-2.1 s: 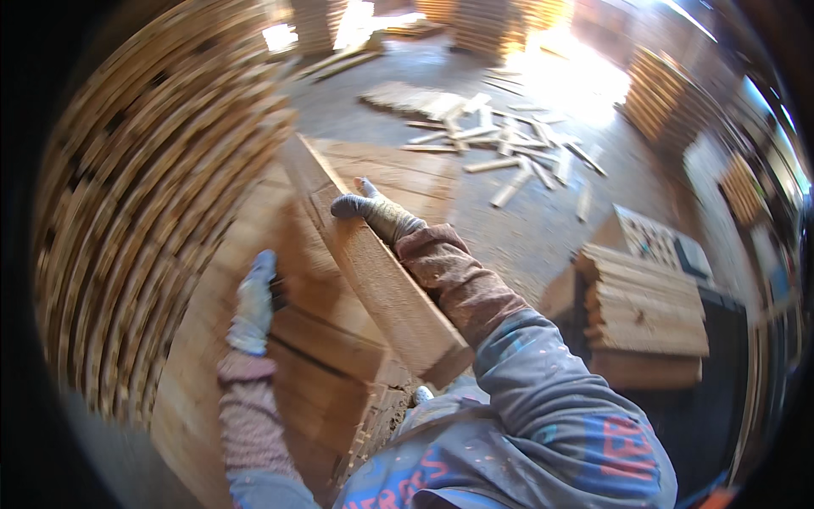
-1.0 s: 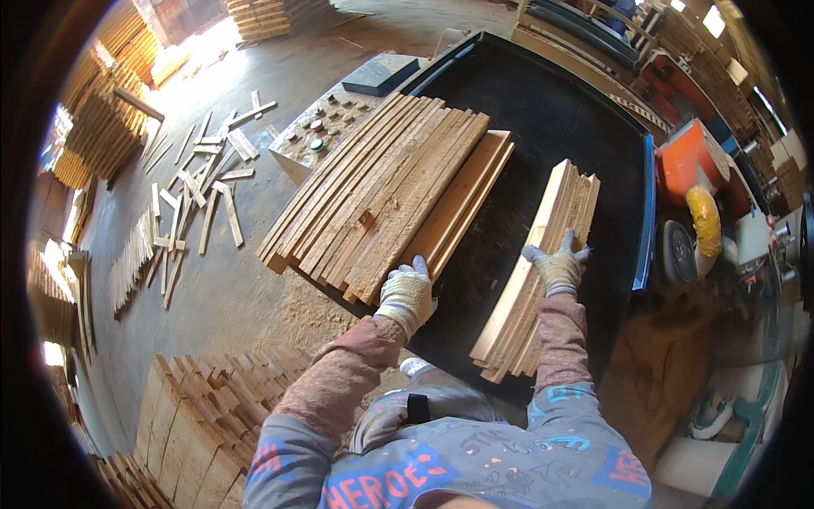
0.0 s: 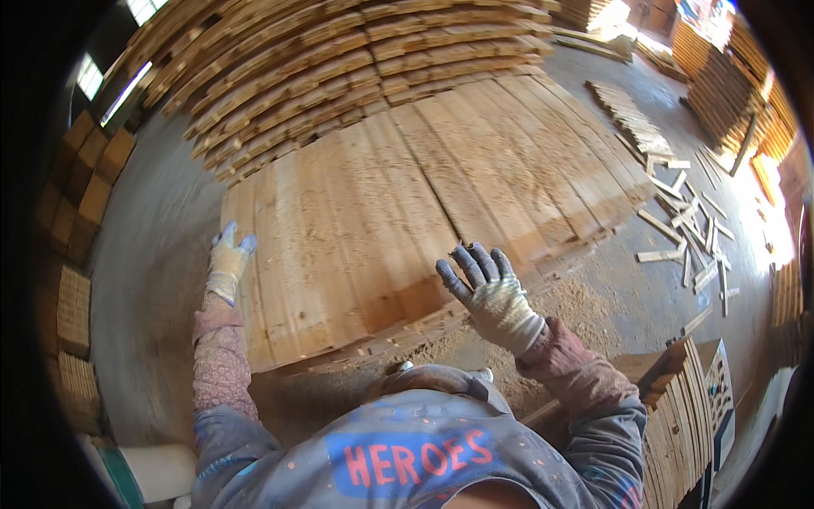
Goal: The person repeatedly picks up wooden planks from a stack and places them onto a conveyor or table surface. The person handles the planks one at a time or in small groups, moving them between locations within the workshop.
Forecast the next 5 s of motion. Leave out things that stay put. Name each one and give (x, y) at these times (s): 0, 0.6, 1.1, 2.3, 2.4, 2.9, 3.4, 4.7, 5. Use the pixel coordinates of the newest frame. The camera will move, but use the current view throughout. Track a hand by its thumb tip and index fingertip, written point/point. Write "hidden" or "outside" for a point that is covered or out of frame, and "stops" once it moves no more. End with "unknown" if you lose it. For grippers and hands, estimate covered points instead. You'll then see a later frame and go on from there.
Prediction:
bundle of wooden planks: (343, 235) (290, 253) (303, 250) (323, 244) (324, 243) (371, 221) outside outside hidden
left hand: (252, 241)/(233, 226) (228, 268)/(230, 261) (231, 265)/(249, 270) (303, 245)/(267, 216) (291, 243)/(268, 221) (301, 230)/(313, 223) outside/(641, 499) (664, 323)/(673, 300) (453, 152)/(416, 132)
right hand: (473, 297)/(454, 258) (420, 317)/(400, 261) (385, 196)/(395, 182) (331, 244)/(361, 179) (331, 239)/(360, 188) (379, 240)/(417, 191) outside outside (667, 258)/(686, 239)

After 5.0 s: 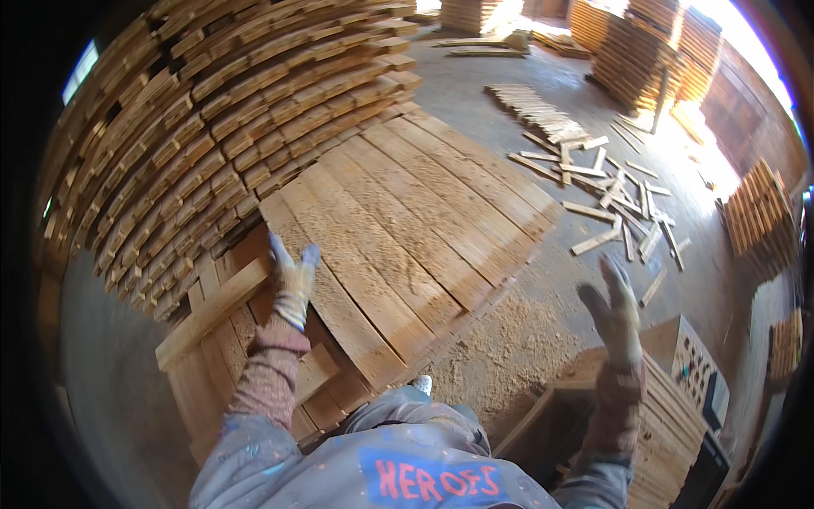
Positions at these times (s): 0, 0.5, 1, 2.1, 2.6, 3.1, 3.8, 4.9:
small bundle of wooden planks: (471, 178) (460, 162) (474, 174) (647, 471) outside outside outside hidden
small bundle of wooden planks: (331, 290) (346, 264) (370, 243) (293, 192) outside outside outside hidden
left hand: (321, 244)/(282, 231) (329, 248)/(324, 249) (356, 236)/(354, 233) (261, 280)/(258, 220) outside outside (698, 367)/(694, 354) (317, 154)/(313, 160)
right hand: (587, 295)/(608, 265) (483, 156)/(487, 162) (465, 162)/(460, 169) (640, 486)/(683, 463) outside outside outside (665, 445)/(672, 434)

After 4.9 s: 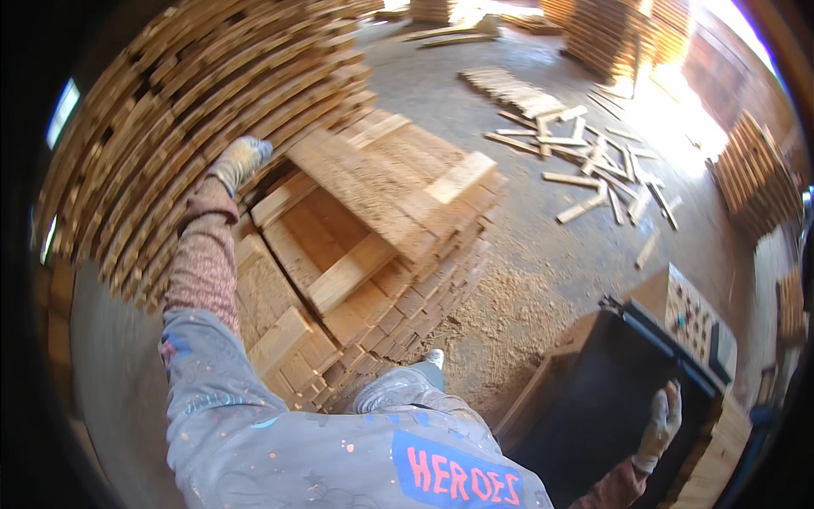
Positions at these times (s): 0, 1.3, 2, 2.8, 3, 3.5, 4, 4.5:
wooden plank: (375, 252) (368, 118) hidden hidden hidden hidden hidden hidden
bundle of wooden planks: (369, 191) (521, 104) (376, 193) (368, 202) (369, 203) (360, 210) (339, 212) (339, 212)
wooden plank: (211, 294) (211, 294) (211, 294) (206, 302) (209, 294) (355, 219) hidden hidden
small bundle of wooden planks: hidden hidden hidden hidden hidden (183, 382) (183, 382) (161, 391)
small bundle of wooden planks: hidden hidden hidden hidden hidden (263, 269) (263, 269) (289, 280)
left hand: (278, 141)/(277, 148) (344, 190)/(340, 152) (364, 199)/(358, 206) (220, 310)/(211, 264) (219, 307)/(208, 257) (330, 181)/(324, 196) (217, 276)/(203, 267) (168, 379)/(175, 376)
right hand: (660, 395)/(667, 383) (535, 128)/(535, 109) (386, 199)/(417, 172) (368, 221)/(396, 175) (373, 226)/(398, 177) (385, 202)/(392, 191) (291, 243)/(307, 199) (289, 285)/(293, 253)

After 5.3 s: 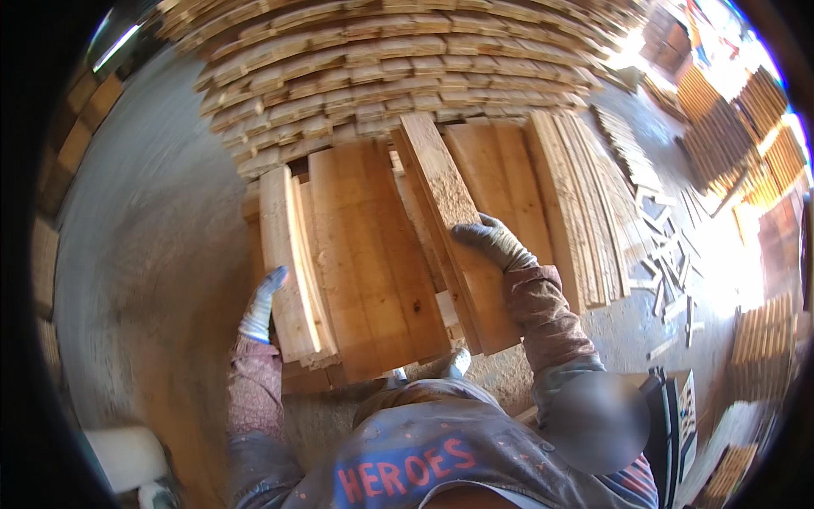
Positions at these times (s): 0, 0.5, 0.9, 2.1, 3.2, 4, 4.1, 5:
small bundle of wooden planks: (295, 265) (346, 224) (520, 193) hidden hidden hidden hidden hidden
small bundle of wooden planks: (455, 229) (517, 209) (542, 207) hidden hidden hidden hidden hidden
small bundle of wooden planks: hidden (412, 233) (412, 233) (412, 233) (361, 247) (366, 262) (372, 266) (565, 205)
left hand: (279, 269)/(292, 273) (295, 237)/(325, 230) (504, 181)/(512, 189) (533, 197)/(494, 189) (363, 246)/(364, 248) (351, 271)/(362, 264) (352, 281)/(362, 274) (506, 208)/(474, 202)
right hand: (462, 226)/(456, 219) (518, 202)/(517, 188) (549, 208)/(563, 193) (616, 224)/(637, 203) (535, 207)/(547, 184) (393, 256)/(408, 247) (385, 258)/(393, 245) (621, 235)/(616, 233)

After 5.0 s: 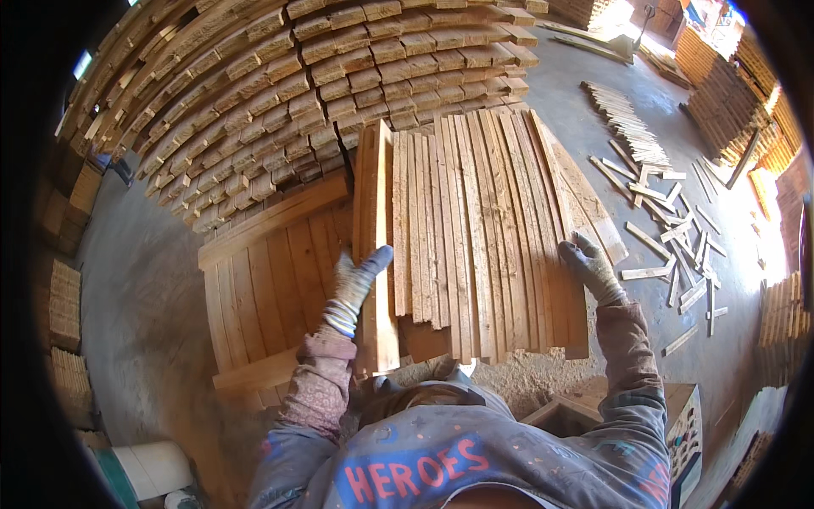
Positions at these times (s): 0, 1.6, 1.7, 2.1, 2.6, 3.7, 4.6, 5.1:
bundle of wooden planks: (477, 235) outside outside (619, 508) (634, 496) hidden hidden hidden
bundle of wooden planks: hidden hidden hidden (489, 219) (489, 219) (509, 206) (472, 210) (500, 205)
left hand: (372, 244)/(366, 234) (638, 480)/(658, 462) (627, 484)/(649, 462) (638, 488)/(653, 469) (414, 212)/(383, 194) (435, 217)/(436, 215) (415, 214)/(411, 211) (503, 209)/(430, 188)
right hand: (563, 244)/(563, 239) outside outside outside (656, 395)/(662, 382) (564, 188)/(558, 189) (521, 186)/(510, 180) (512, 213)/(529, 164)

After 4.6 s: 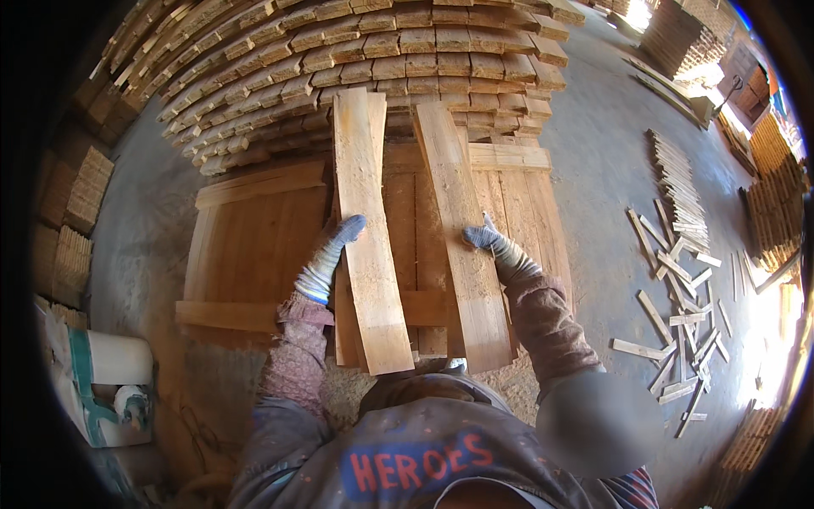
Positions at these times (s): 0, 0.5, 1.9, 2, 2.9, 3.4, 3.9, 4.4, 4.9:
bundle of wooden planks: (417, 235) (446, 241) (429, 236) stops
wooden plank: (502, 157) (502, 157) (485, 221) (543, 216) (213, 221) (367, 259) (414, 308) (553, 269) (534, 257)
wooden plank: (261, 183) (261, 183) (286, 180) (279, 182) hidden hidden hidden hidden hidden
small bundle of wooden planks: hidden hidden hidden hidden (194, 252) (190, 267) (204, 265) (207, 260) (344, 241)
left hand: (353, 224)/(360, 218) (447, 247)/(382, 201) (293, 188)/(296, 152) (280, 191)/(284, 161) (200, 224)/(189, 220) (185, 256)/(192, 255) (192, 257)/(206, 259) (196, 289)/(201, 269) (354, 260)/(317, 213)
right hand: (470, 229)/(479, 214) (447, 256)/(500, 204) (513, 276)/(517, 280) (588, 270)/(589, 270) (246, 229)/(273, 202) (406, 297)/(428, 270) (454, 339)/(473, 316) (559, 264)/(579, 248) (520, 250)/(542, 237)

